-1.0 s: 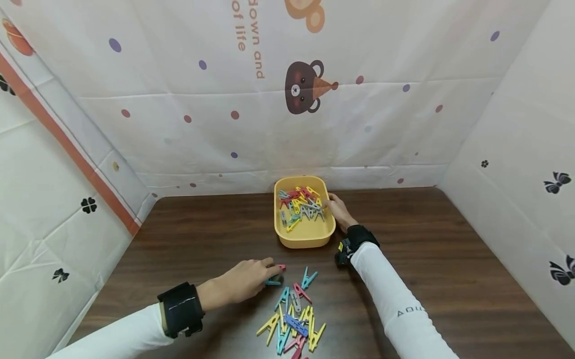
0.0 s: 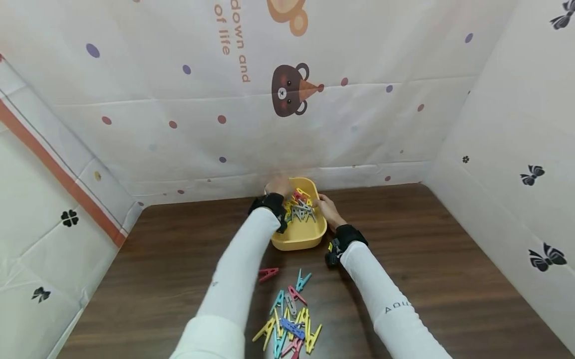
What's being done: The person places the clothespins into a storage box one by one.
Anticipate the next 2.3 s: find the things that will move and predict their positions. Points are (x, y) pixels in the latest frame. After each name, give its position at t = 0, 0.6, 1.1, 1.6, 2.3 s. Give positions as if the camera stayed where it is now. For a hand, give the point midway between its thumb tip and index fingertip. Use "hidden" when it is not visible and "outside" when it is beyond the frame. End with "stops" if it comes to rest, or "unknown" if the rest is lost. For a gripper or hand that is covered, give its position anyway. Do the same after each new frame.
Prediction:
red clothespin: (269, 273) (269, 273) (274, 265) (280, 257) hidden
left hand: (291, 188) (283, 187) (272, 280) (278, 260) unknown

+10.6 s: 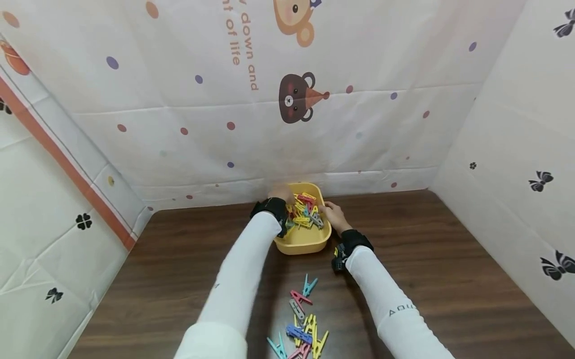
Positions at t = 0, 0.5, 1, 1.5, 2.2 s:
teal clothespin: (308, 286) (308, 286) (292, 301) (303, 249) hidden
red clothespin: (299, 298) (299, 298) (282, 312) stops
left hand: (290, 201) (306, 286) (292, 304) (303, 249) (291, 200)

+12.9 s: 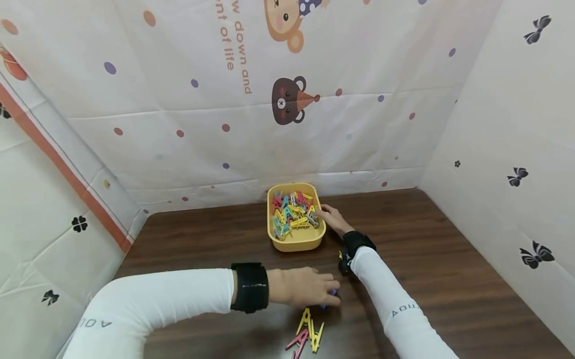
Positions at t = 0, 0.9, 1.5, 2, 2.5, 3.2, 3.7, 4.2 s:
blue clothespin: (332, 295) (296, 191) hidden hidden hidden hidden hidden hidden
red clothespin: (298, 342) (298, 342) (298, 342) (298, 342) (294, 324) (289, 303) (288, 294) (288, 294)
yellow clothespin: (305, 321) (305, 321) (305, 321) (305, 321) (305, 321) (306, 309) stops
left hand: (327, 305) (299, 199) (288, 200) (291, 193) unknown

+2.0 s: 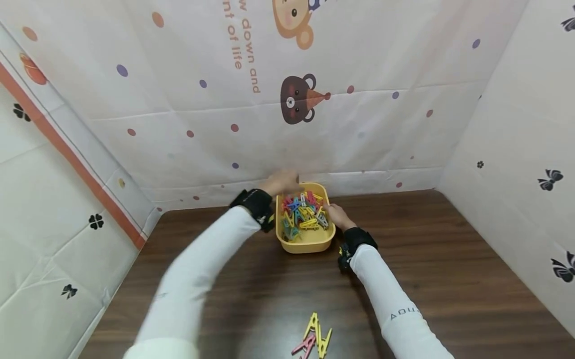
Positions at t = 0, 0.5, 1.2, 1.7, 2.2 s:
red clothespin: (305, 345) (302, 327) (297, 306) (296, 296) (296, 296)
yellow clothespin: (313, 325) (313, 325) (314, 312) stops

